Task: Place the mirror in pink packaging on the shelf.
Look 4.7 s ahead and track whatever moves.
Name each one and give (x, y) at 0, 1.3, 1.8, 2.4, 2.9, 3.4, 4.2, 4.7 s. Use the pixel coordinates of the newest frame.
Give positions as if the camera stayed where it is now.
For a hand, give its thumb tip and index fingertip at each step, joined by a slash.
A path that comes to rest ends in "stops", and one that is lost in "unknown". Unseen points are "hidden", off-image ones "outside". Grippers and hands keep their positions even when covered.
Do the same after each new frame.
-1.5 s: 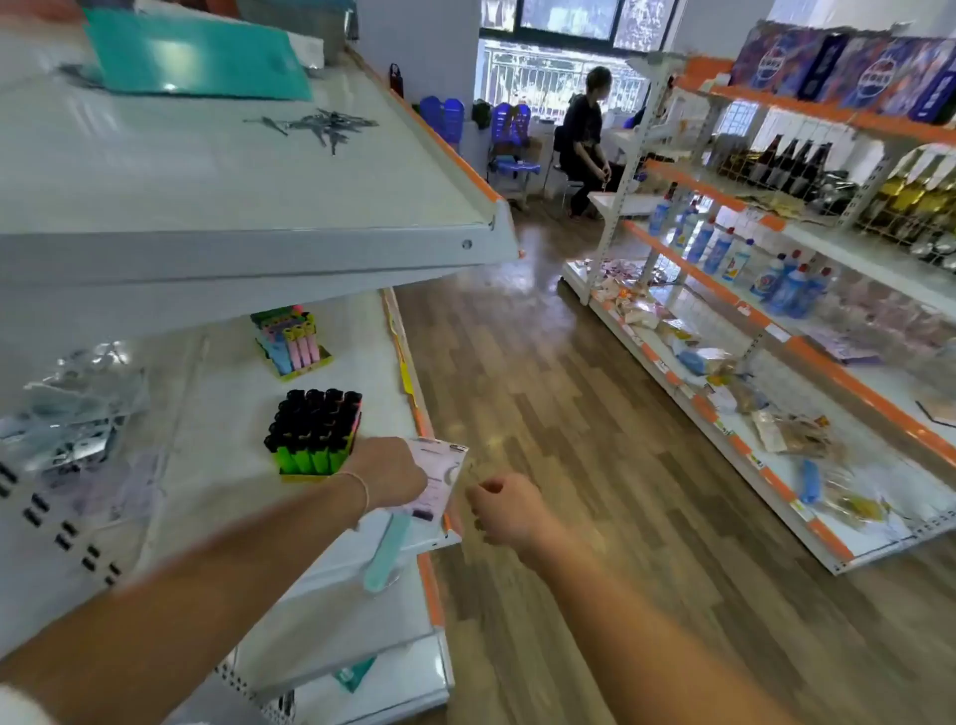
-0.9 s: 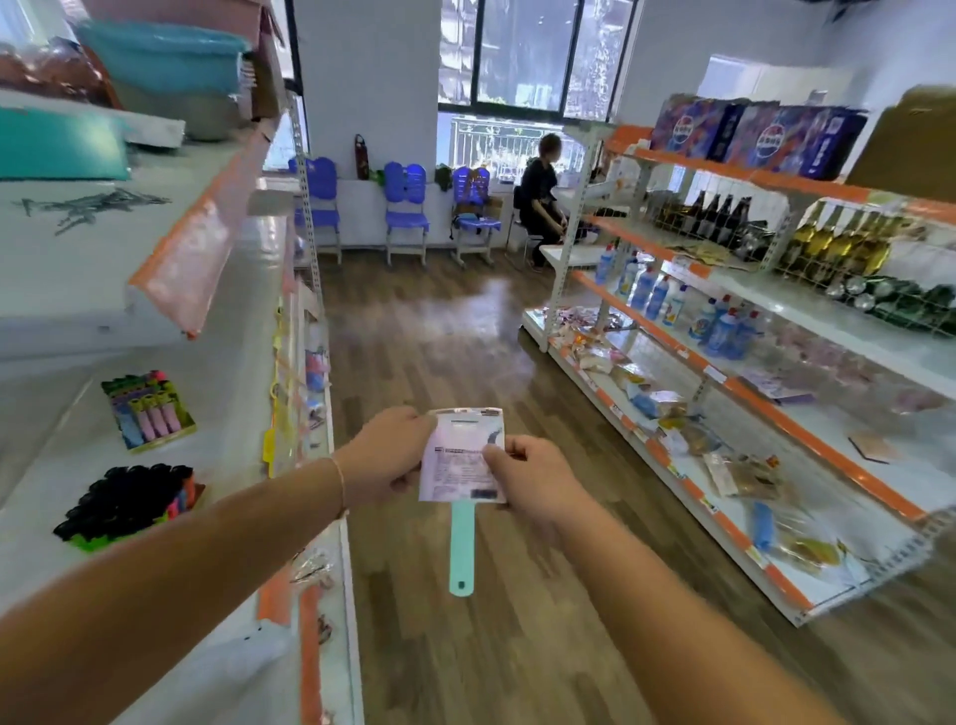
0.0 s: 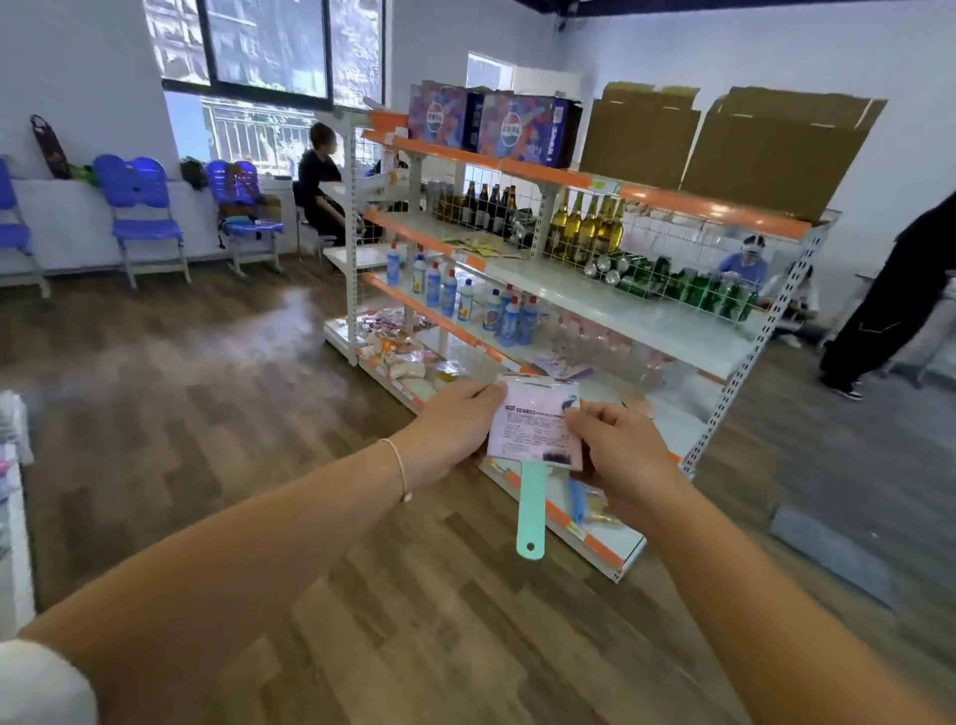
green-handled mirror in pink packaging: (535, 433) (519, 275) (483, 261) (443, 233) (428, 214) (432, 207) (417, 212) (415, 230)
left hand: (508, 377)/(516, 416) (508, 255)/(512, 260) (490, 256)/(480, 242) (445, 221)/(436, 217) (435, 206)/(421, 202) (434, 199)/(423, 195) (410, 202)/(403, 199) (408, 214)/(403, 214)
right hand: (570, 409)/(558, 421) (536, 259)/(538, 263) (495, 247)/(497, 248) (448, 215)/(448, 220) (433, 199)/(433, 202) (440, 195)/(438, 198) (422, 201)/(421, 202) (419, 221)/(417, 223)

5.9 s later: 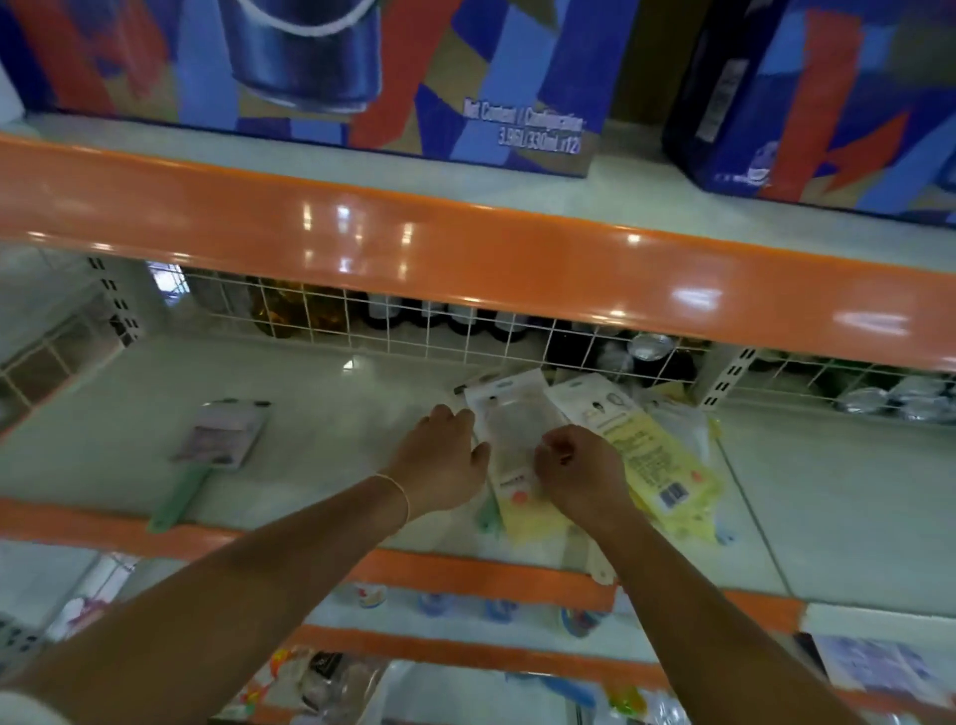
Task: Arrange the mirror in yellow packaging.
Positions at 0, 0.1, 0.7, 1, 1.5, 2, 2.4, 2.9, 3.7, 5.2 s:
mirror in yellow packaging: (518, 448) (527, 448) (529, 457) (545, 428) (730, 475) (864, 519) (891, 509) (891, 509) (891, 509) hidden
mirror in yellow packaging: (633, 445) (633, 445) (633, 445) (633, 445) (633, 445) (633, 445) (633, 445) (633, 445) (675, 461) (821, 492)
left hand: (487, 442)/(469, 426) (501, 453)/(484, 450) (502, 449)/(503, 421) (525, 434)/(540, 404) (623, 431)/(612, 407) (705, 504)/(674, 472) (700, 518)/(686, 469) (689, 519)/(665, 480) (681, 455)/(658, 441) (664, 463)/(652, 442)
right hand: (543, 448)/(541, 443) (557, 458)/(565, 446) (539, 498)/(558, 439) (536, 472)/(571, 424) (724, 485)/(742, 438) (861, 521)/(862, 482) (845, 522)/(865, 497) (765, 483)/(763, 478) (718, 484)/(709, 472) (781, 482)/(781, 463)

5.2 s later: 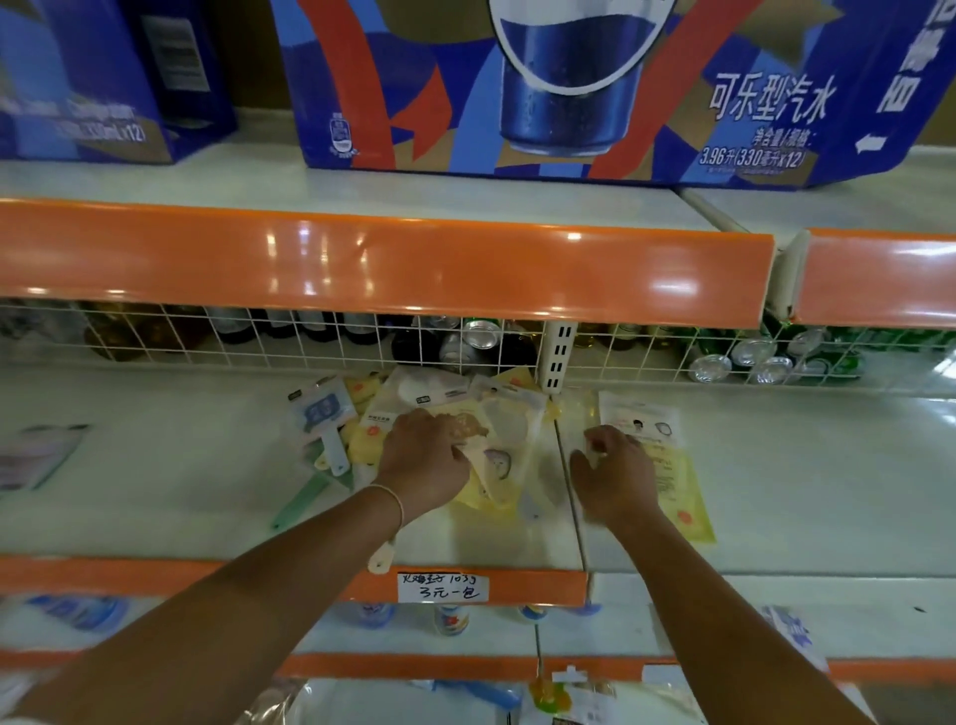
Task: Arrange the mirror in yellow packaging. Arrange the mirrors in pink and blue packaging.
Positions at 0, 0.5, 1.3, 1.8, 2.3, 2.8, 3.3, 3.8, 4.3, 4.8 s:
cream-handled mirror with bear card: (468, 438) (461, 427) (243, 404) (86, 448) (85, 446) (78, 449) (63, 449) stops
blue hand mirror in card packaging: (323, 411) (323, 411) (323, 411) (323, 411) (323, 411) (323, 411) (323, 411) (319, 419) (262, 424) (120, 434)
left hand: (451, 447)/(454, 428) (395, 460)/(397, 460) (108, 455)/(126, 431) outside outside outside (178, 435)/(192, 417) (263, 448)/(269, 433) (233, 453)/(233, 463) (52, 445)/(56, 461)
right hand: (576, 455)/(586, 436) (463, 470)/(480, 474) (199, 465)/(218, 476) outside/(33, 509) outside/(27, 508) (13, 477)/(44, 482) (252, 434)/(276, 424) (325, 459)/(334, 465) (263, 477)/(278, 485) (91, 501)/(130, 506)

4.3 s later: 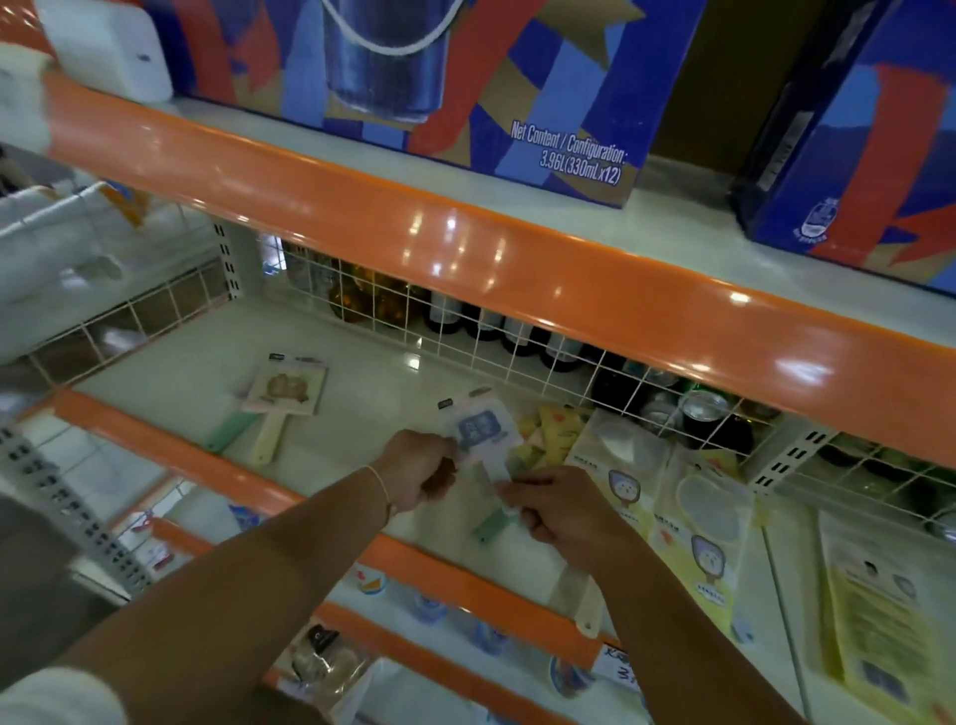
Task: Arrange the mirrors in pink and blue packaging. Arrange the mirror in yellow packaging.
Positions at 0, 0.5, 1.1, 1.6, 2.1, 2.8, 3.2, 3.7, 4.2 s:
blue hand mirror in card packaging: (480, 429) (358, 396) (263, 380) (254, 373) (260, 382) stops
mirror in yellow packaging: (617, 469) (617, 469) (617, 469) (617, 469) (617, 469) (626, 490) (621, 509) (723, 536) (886, 618)
left hand: (456, 450)/(457, 462) (321, 393)/(323, 409) (188, 379)/(193, 379) (274, 371)/(284, 361) (452, 413)/(459, 403) (573, 479)/(568, 466) (602, 455)/(600, 471) (673, 479)/(666, 492) (731, 550)/(730, 557)
right hand: (495, 492)/(501, 501) (349, 459)/(375, 475) (257, 426)/(267, 438) (304, 411)/(324, 408) (532, 439)/(560, 436) (629, 520)/(662, 479) (659, 582)/(662, 484) (738, 564)/(730, 571) (884, 634)/(890, 635)

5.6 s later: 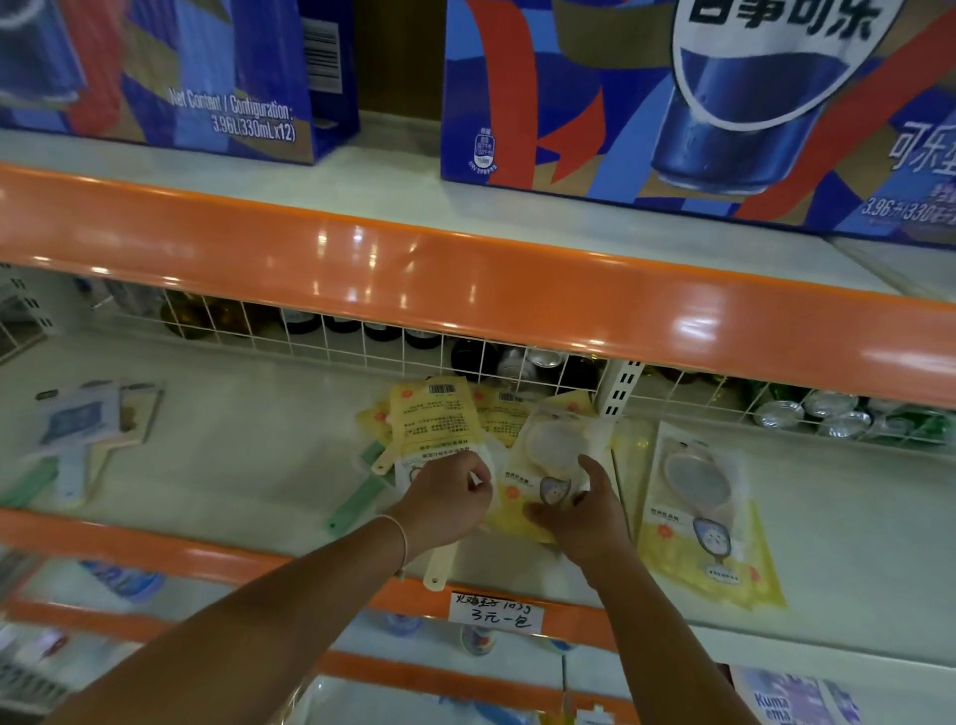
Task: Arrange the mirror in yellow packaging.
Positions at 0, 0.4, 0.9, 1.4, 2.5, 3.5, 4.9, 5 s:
mirror in yellow packaging: (548, 468) (553, 455) (535, 478) (695, 505) (712, 512) (712, 512) hidden hidden
mirror in yellow packaging: hidden hidden hidden (512, 427) (512, 427) (588, 442) (715, 505) (709, 506)
left hand: (485, 479)/(491, 479) (501, 449)/(496, 472) (503, 445)/(490, 460) (558, 464)/(556, 444) (438, 442)/(449, 434) (509, 465)/(523, 427) (601, 500)/(619, 446) (594, 500)/(612, 446)
right hand: (526, 505)/(578, 455) (545, 499)/(588, 436) (554, 501)/(556, 481) (704, 528)/(727, 512) (536, 472)/(550, 450) (620, 491)/(622, 451) (760, 541)/(771, 518) (752, 535)/(784, 519)

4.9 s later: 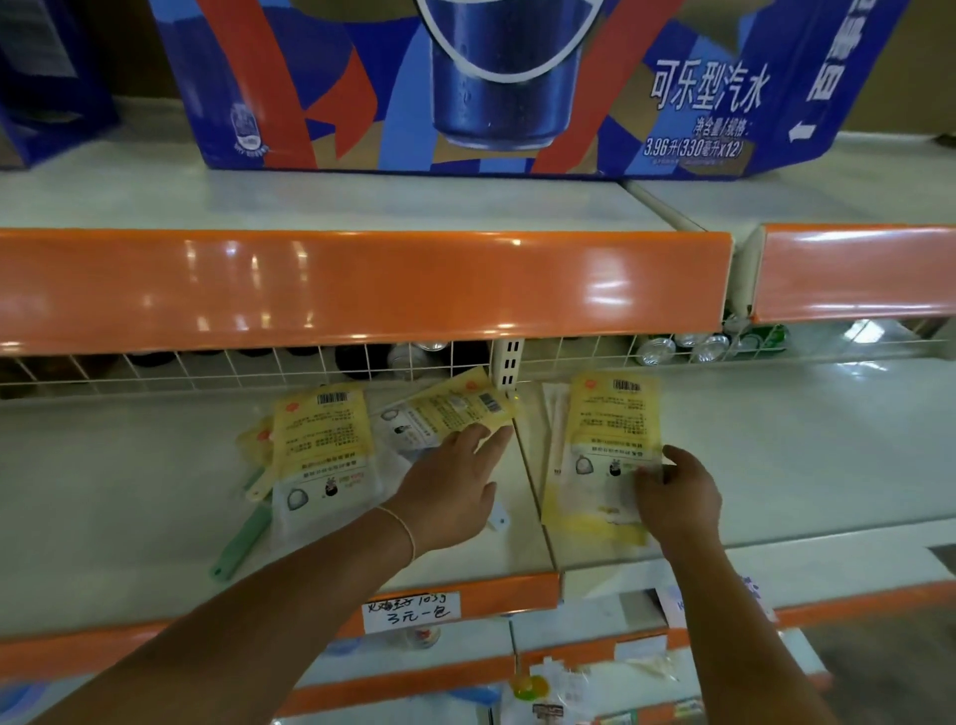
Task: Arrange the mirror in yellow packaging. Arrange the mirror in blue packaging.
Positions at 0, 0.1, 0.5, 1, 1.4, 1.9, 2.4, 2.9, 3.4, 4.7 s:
mirror in yellow packaging: (609, 448) (605, 451) (587, 438) (606, 452) stops
blue hand mirror in card packaging: (461, 458) (461, 458) (461, 458) (445, 461) (450, 470) (465, 443) (203, 443) outside outside outside
left hand: (497, 473)/(507, 416) (490, 474)/(500, 417) (423, 459)/(427, 404) (339, 488)/(335, 428) (376, 501)/(381, 449) (393, 482)/(397, 433) (116, 474)/(131, 450) outside outside (211, 495)/(215, 469)
right hand: (645, 473)/(653, 450) (638, 470)/(663, 448) (568, 420)/(579, 406) (445, 482)/(473, 464) (438, 496)/(468, 488) (470, 493)/(478, 488) (201, 483)/(219, 474) outside outside (281, 474)/(328, 443)

